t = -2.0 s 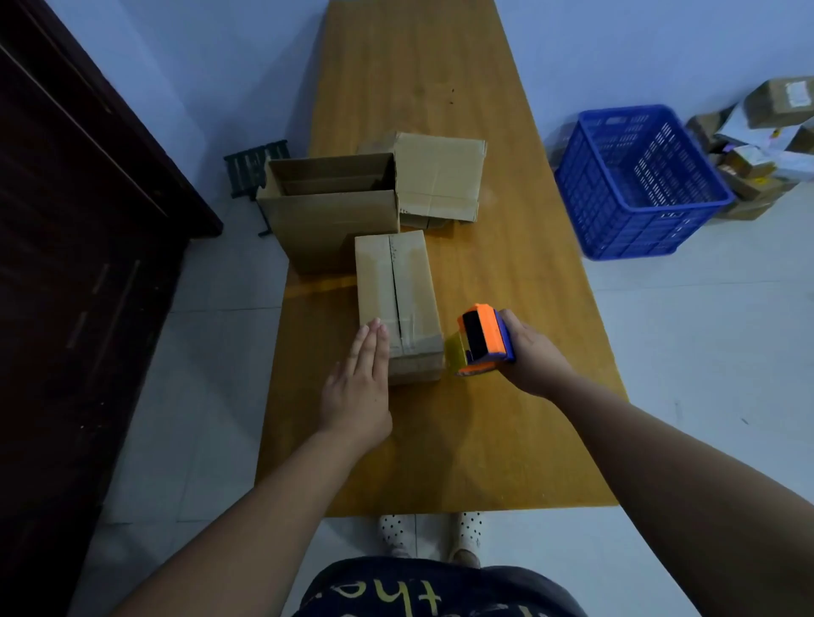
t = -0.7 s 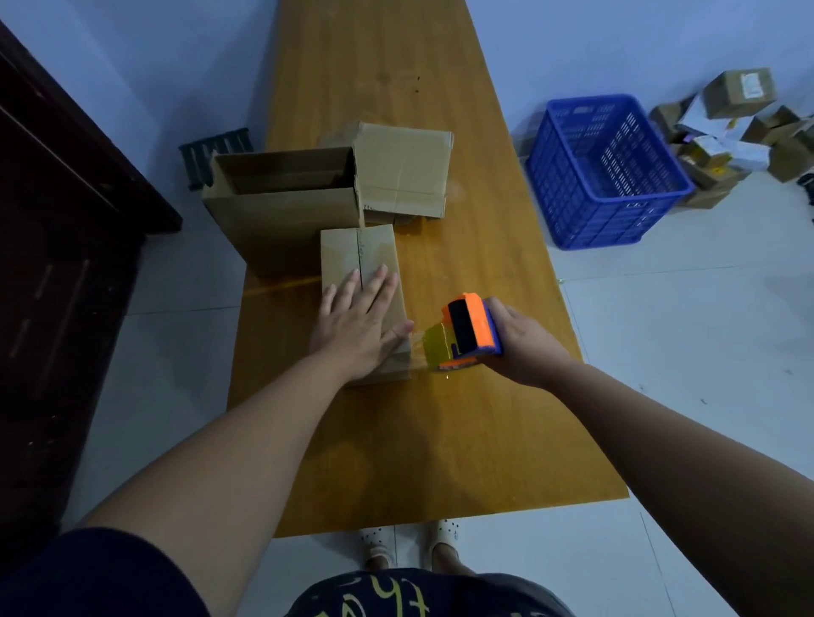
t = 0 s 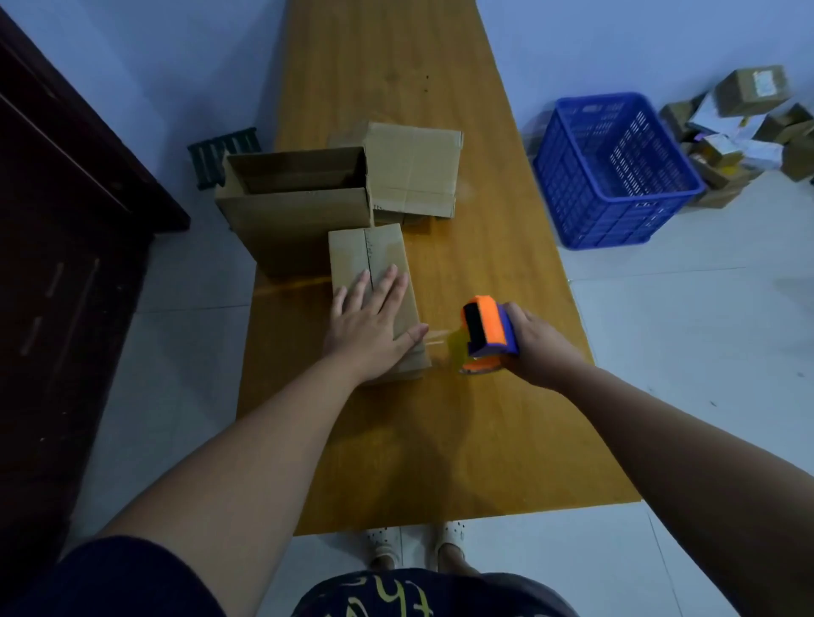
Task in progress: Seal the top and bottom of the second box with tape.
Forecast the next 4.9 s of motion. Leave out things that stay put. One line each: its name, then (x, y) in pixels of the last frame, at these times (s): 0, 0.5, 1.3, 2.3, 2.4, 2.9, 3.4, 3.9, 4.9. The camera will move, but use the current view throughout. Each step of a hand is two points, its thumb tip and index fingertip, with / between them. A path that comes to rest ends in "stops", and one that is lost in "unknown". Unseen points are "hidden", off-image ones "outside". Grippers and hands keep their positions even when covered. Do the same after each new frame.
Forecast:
orange and blue tape dispenser: (486, 335) (485, 345) (518, 331) (480, 346) (483, 342) (496, 350) (507, 350) (509, 338) (487, 352)
right hand: (492, 354)/(495, 322) (502, 350)/(499, 320) (524, 357)/(525, 318) (477, 365)/(487, 310) (478, 352)/(491, 312) (460, 356)/(455, 316) (474, 368)/(479, 350) (457, 353)/(475, 339) (441, 348)/(452, 329)

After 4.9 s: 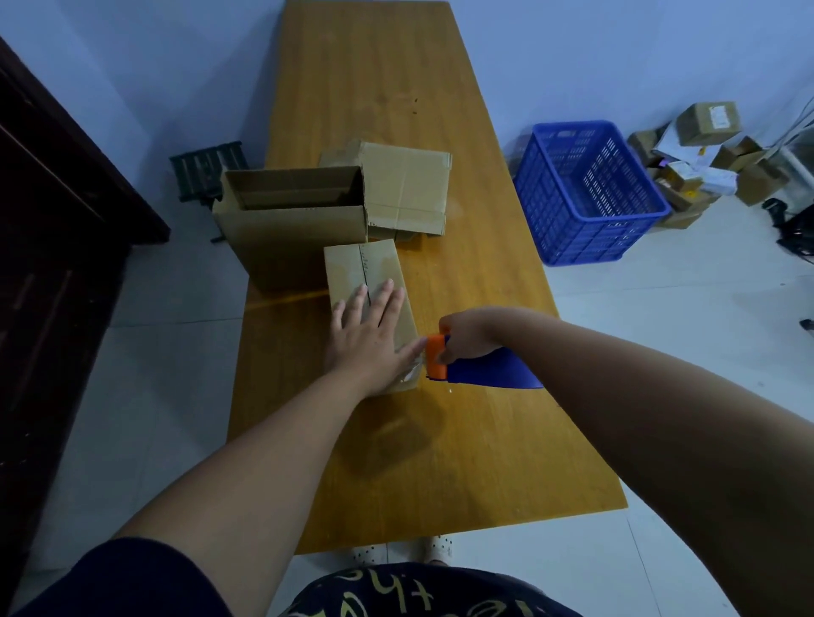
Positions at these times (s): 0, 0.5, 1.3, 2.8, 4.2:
orange and blue tape dispenser: (483, 365) (501, 372) (495, 348) (513, 354) (513, 354)
left hand: (426, 335)/(400, 282) (426, 339)/(403, 285) (425, 338)/(404, 284) (424, 338)/(404, 285) (409, 326)/(402, 284)
right hand: (437, 361)/(447, 342) (472, 341)/(486, 328) (463, 356)/(466, 318) (461, 304)/(458, 305) (441, 337)/(429, 316)

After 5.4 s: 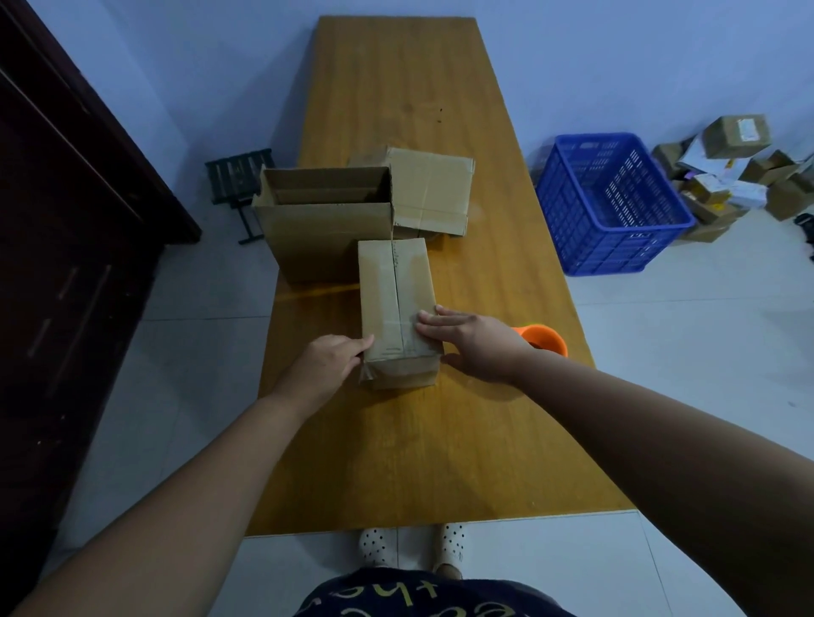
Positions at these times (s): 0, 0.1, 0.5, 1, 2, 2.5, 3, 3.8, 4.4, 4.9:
left hand: (358, 358)/(369, 327) (360, 357)/(370, 325) (366, 358)/(374, 327) (379, 357)/(378, 336) (364, 362)/(372, 332) (399, 339)/(396, 313) (398, 358)/(407, 311) (406, 361)/(403, 316) (401, 365)/(406, 309) (390, 371)/(406, 309)
right hand: (440, 354)/(413, 315) (440, 354)/(413, 314) (438, 356)/(413, 315) (433, 362)/(416, 315) (433, 381)/(419, 321) (424, 344)/(415, 321) (426, 362)/(416, 321) (426, 365)/(421, 328) (438, 369)/(425, 331) (436, 365)/(420, 328)

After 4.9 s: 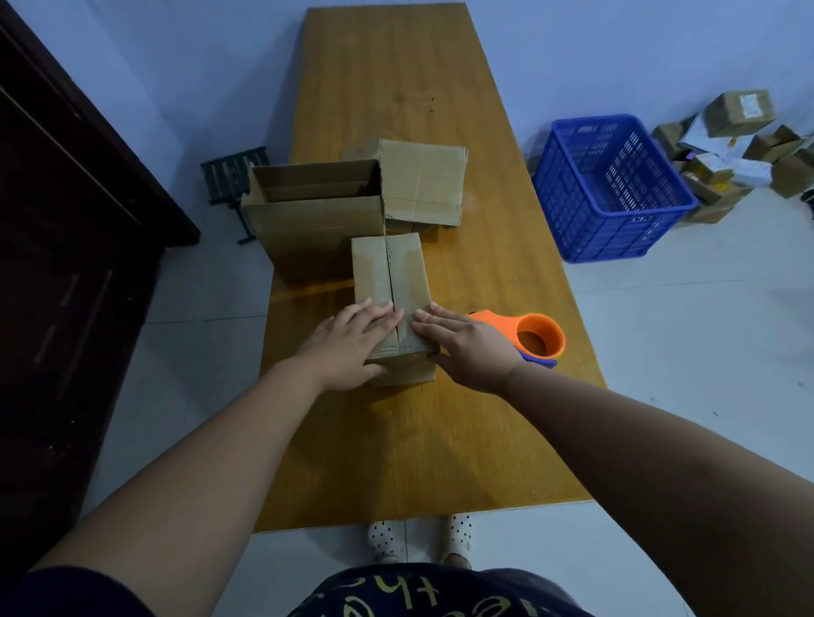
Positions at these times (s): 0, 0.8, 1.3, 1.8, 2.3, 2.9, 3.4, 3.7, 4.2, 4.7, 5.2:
small closed cardboard box: (393, 307) (371, 360) (344, 360) (389, 342) (413, 312) (421, 294) (386, 314) stops
orange and blue tape dispenser: (521, 335) (521, 335) (501, 338) (510, 331) (512, 331) (503, 296) (458, 316) (444, 320) (437, 325) (434, 337) (426, 342)
left hand: (386, 366)/(399, 303) (396, 368)/(401, 320) (375, 356)/(328, 301) (381, 338)/(333, 305) (402, 319)/(363, 308) (404, 310)/(400, 287) (376, 278)/(402, 300) (367, 279)/(399, 291) (380, 286)/(392, 292) (371, 299)/(378, 309) (377, 301)/(376, 313)
right hand: (432, 357)/(414, 321) (408, 332)/(412, 324) (487, 329)/(501, 306) (492, 348)/(500, 306) (490, 349)/(494, 307) (485, 296)/(495, 269) (430, 318)/(423, 301) (413, 321)/(409, 297) (410, 326)/(404, 293) (411, 335)/(401, 298) (408, 342)/(388, 313)

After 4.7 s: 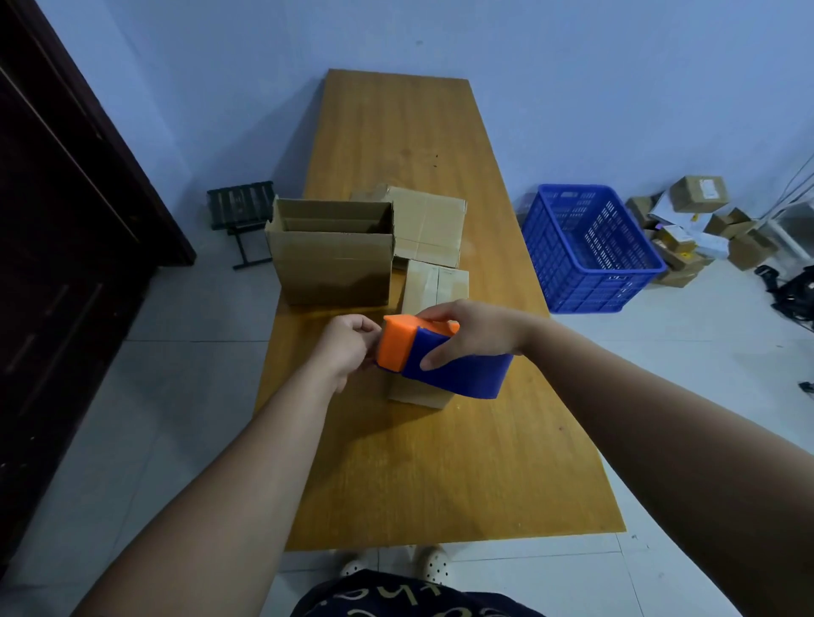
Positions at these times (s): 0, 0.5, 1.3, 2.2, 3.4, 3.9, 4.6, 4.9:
orange and blue tape dispenser: (445, 357) (439, 360) (443, 321) (417, 308) (436, 314) (467, 329) (461, 300) (470, 300)
left hand: (381, 324)/(386, 333) (386, 326)/(384, 338) (374, 331)/(377, 327) (352, 352)/(357, 335) (350, 318)/(355, 317) (364, 316)/(370, 321) (364, 323)/(369, 324) (374, 336)/(379, 334)
right hand: (419, 358)/(409, 325) (418, 363)/(399, 337) (427, 338)/(425, 271) (404, 326)/(400, 277) (430, 345)/(458, 295) (448, 343)/(481, 325) (454, 306)/(482, 287) (465, 314)/(484, 280)

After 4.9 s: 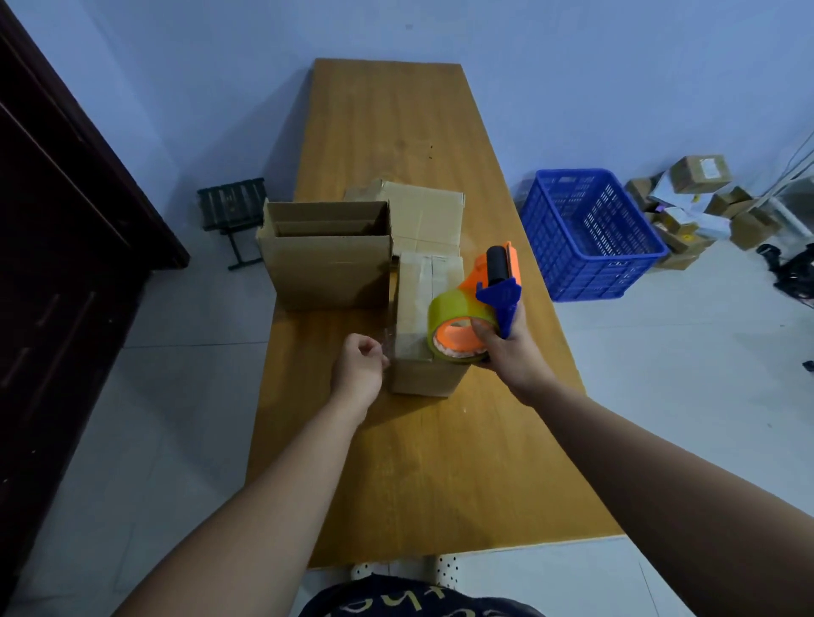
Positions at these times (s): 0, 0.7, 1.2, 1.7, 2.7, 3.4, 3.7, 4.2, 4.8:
orange and blue tape dispenser: (476, 308) (469, 330) (460, 327) (441, 324) (434, 317) (428, 320) stops
left hand: (375, 344)/(381, 342) (376, 338)/(381, 340) (360, 331)/(368, 329) (343, 340)/(351, 345) (354, 331)/(358, 346) (358, 346)/(360, 351) (362, 339)/(367, 353) (370, 342)/(363, 355) (345, 364)/(337, 355)
right hand: (470, 320)/(488, 283) (468, 356)/(485, 309) (457, 347)/(469, 317) (447, 354)/(456, 314) (440, 345)/(442, 300) (436, 351)/(436, 305) (434, 349)/(438, 309) stops

